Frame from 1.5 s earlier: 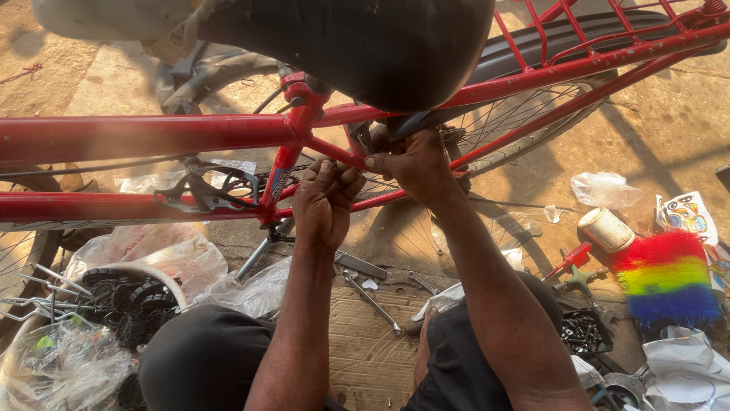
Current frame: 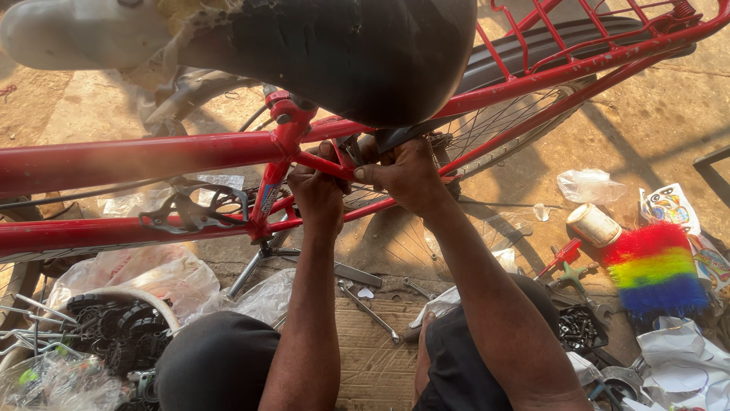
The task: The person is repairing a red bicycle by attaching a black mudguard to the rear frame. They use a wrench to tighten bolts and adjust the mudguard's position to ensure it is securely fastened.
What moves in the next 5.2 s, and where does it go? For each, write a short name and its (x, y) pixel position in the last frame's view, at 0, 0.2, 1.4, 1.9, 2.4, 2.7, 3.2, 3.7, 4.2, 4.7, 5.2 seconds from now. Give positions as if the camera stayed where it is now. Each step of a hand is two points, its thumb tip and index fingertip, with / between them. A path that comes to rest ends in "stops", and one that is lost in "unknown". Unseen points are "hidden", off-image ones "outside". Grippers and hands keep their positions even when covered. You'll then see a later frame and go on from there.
left hand: (324, 145)/(337, 165) (328, 146)/(339, 157) (315, 154)/(322, 148) (327, 149)/(334, 142) (332, 157)/(331, 139) (330, 144)/(336, 153) (330, 151)/(330, 148) (330, 152)/(333, 141) (322, 150)/(327, 138) (349, 154)/(351, 135) (348, 151)/(346, 143)
right hand: (355, 174)/(359, 156) (353, 175)/(358, 158) (355, 174)/(359, 157) (354, 173)/(357, 156) (355, 173)/(359, 156) (357, 172)/(361, 156) (361, 171)/(364, 155) (358, 169)/(360, 154) (358, 168)/(360, 153) (376, 133)/(374, 147) (404, 112)/(396, 119)

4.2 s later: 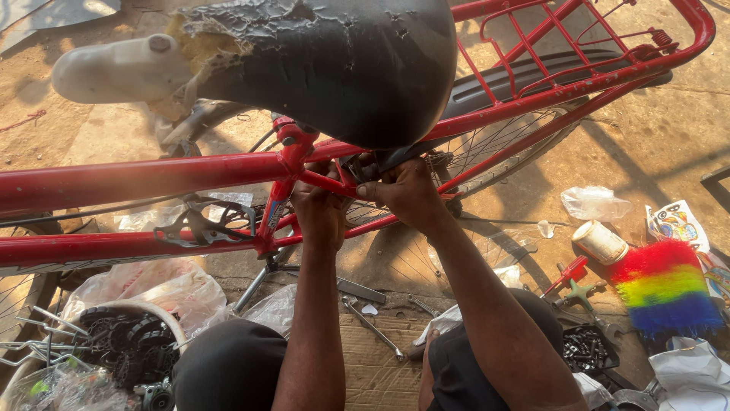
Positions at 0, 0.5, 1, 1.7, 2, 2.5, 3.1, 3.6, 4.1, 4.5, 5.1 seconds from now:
small silver wrench: (423, 306) (423, 306) (423, 306) (423, 306) (423, 306) (423, 306) (385, 286) (356, 270) (344, 243) (327, 220) (327, 198)
black mudguard: (502, 83) (512, 82) (514, 76) (512, 90) (501, 99) (493, 97) (493, 97) (493, 97) (493, 97) (494, 102) (504, 84)
left hand: (325, 174)/(330, 162) (351, 178)/(353, 160) (351, 174)/(348, 167) (358, 179)/(359, 176) (351, 176)/(358, 170) (338, 185)/(346, 172) (347, 185)/(352, 176) (327, 227)/(332, 219) (349, 242)/(358, 242) (327, 214)/(339, 218) (339, 199)/(348, 198)
right hand: (359, 191)/(362, 176) (376, 158)/(374, 172) (402, 139)/(394, 145) (396, 168)/(388, 164) (391, 184)/(387, 174) (420, 287)/(413, 282) (390, 303)/(393, 295) (369, 282)/(354, 250) (355, 257)/(349, 227) (366, 209)/(375, 187) (354, 201)/(366, 156)

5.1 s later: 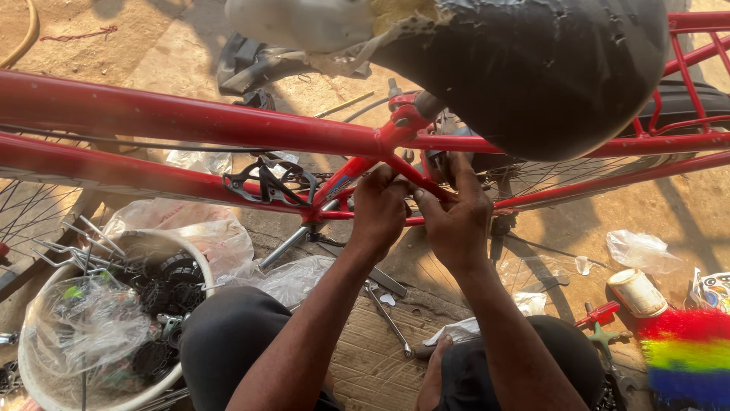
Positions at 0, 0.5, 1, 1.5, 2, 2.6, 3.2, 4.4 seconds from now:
small silver wrench: (396, 179) (398, 178) (399, 181) (409, 191) (410, 183) (387, 179) (400, 186) (412, 187)
black mudguard: (662, 106) (677, 108) (677, 108) (665, 113) (671, 88) (670, 109) (671, 92) (656, 99)
left hand: (405, 184)/(414, 185) (398, 181)/(406, 190) (406, 176)/(407, 176) (402, 185)/(415, 177) (409, 180)/(423, 181) (394, 179)/(403, 174) (404, 194)/(411, 181) (398, 191)/(407, 195)
right hand: (424, 190)/(451, 146) (423, 226)/(442, 193) (459, 213)/(463, 195) (432, 220)/(425, 197) (465, 202)/(467, 197) (472, 196)/(469, 185) (465, 205)/(463, 192) (455, 208)/(452, 200)

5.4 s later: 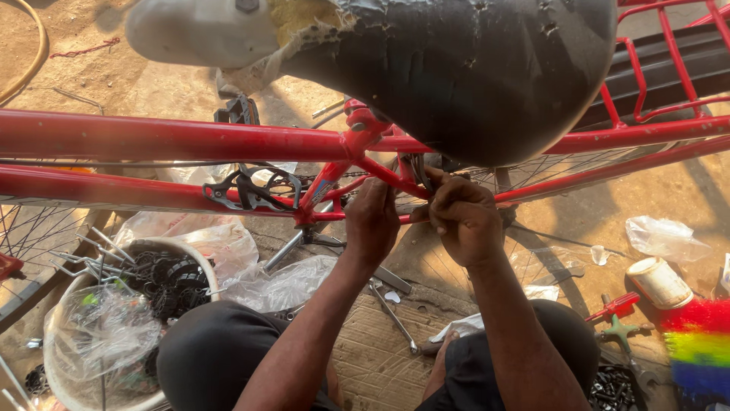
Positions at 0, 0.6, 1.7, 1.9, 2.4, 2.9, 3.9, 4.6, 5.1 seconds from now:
small silver wrench: (391, 183) (386, 185) (379, 188) (389, 190) (393, 189) (385, 184) (384, 194) (378, 189) (379, 189)
black mudguard: (630, 80) (630, 81) (622, 89) (619, 90) (621, 89) (623, 90) (610, 89) (605, 95) (602, 88)
left hand: (393, 190)/(395, 185) (380, 190)/(388, 194) (377, 192)/(376, 199) (385, 195)/(390, 208) (399, 199)/(400, 183) (397, 195)/(397, 187) (385, 205)/(389, 190) (373, 196)/(374, 181) (376, 193)/(377, 207)

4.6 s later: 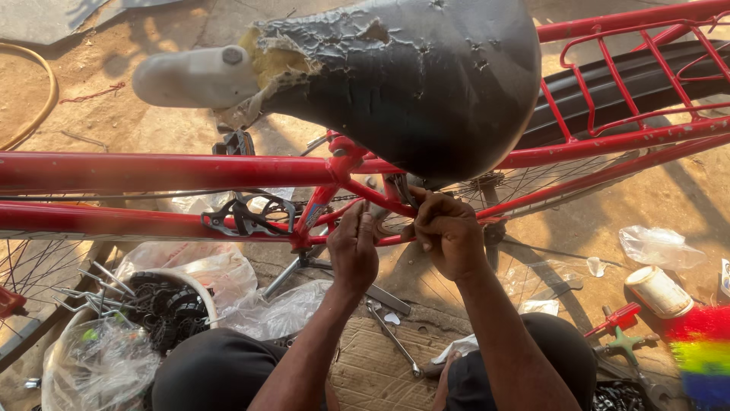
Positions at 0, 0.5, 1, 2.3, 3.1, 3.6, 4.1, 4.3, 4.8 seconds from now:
small silver wrench: (367, 202) (367, 202) (367, 203) hidden hidden (376, 216) (371, 204) (374, 210) (371, 213)
black mudguard: (565, 103) (562, 97) (552, 97) (556, 112) (556, 110) (551, 112) (558, 108) stops
left hand: (363, 209)/(363, 195) (364, 206)/(366, 218) (378, 206)/(388, 196) (389, 210)/(385, 191) (395, 211)/(385, 188) (371, 213)/(382, 220) (383, 202)/(386, 196) (379, 216)/(387, 220) (397, 212)/(381, 180)
right hand: (424, 221)/(424, 215) (424, 225)/(424, 220) (421, 224)/(419, 218) (421, 222)/(409, 187) (418, 222)/(406, 193) stops

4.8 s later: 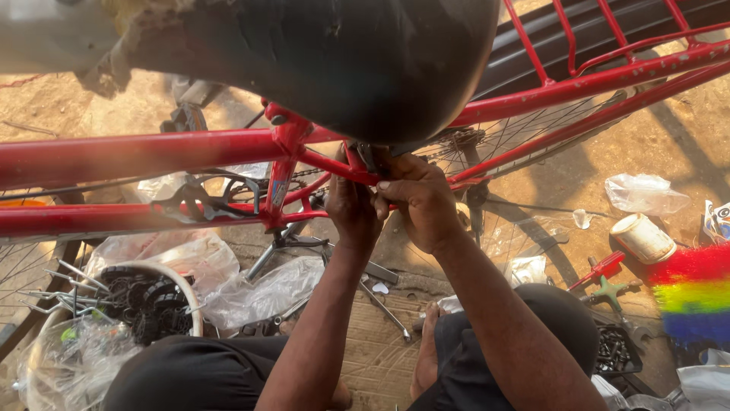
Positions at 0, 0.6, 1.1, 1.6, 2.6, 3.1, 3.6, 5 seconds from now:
black mudguard: (528, 50) (519, 62) (523, 59) (524, 59) (520, 47) (529, 65) (535, 50) (536, 49)
left hand: (365, 183)/(342, 148) (334, 188)/(346, 187) (345, 184)/(352, 189) (360, 183)/(359, 167) (359, 183)/(358, 168) (340, 183)/(347, 185) (341, 181)/(352, 179) (346, 177)/(353, 163)
right hand: (385, 190)/(369, 164) (384, 190)/(369, 167) (386, 188)/(372, 163) (385, 190)/(369, 162) (383, 189)/(366, 154) (384, 182)/(375, 140) (400, 169)/(385, 142) (395, 173)/(379, 141)

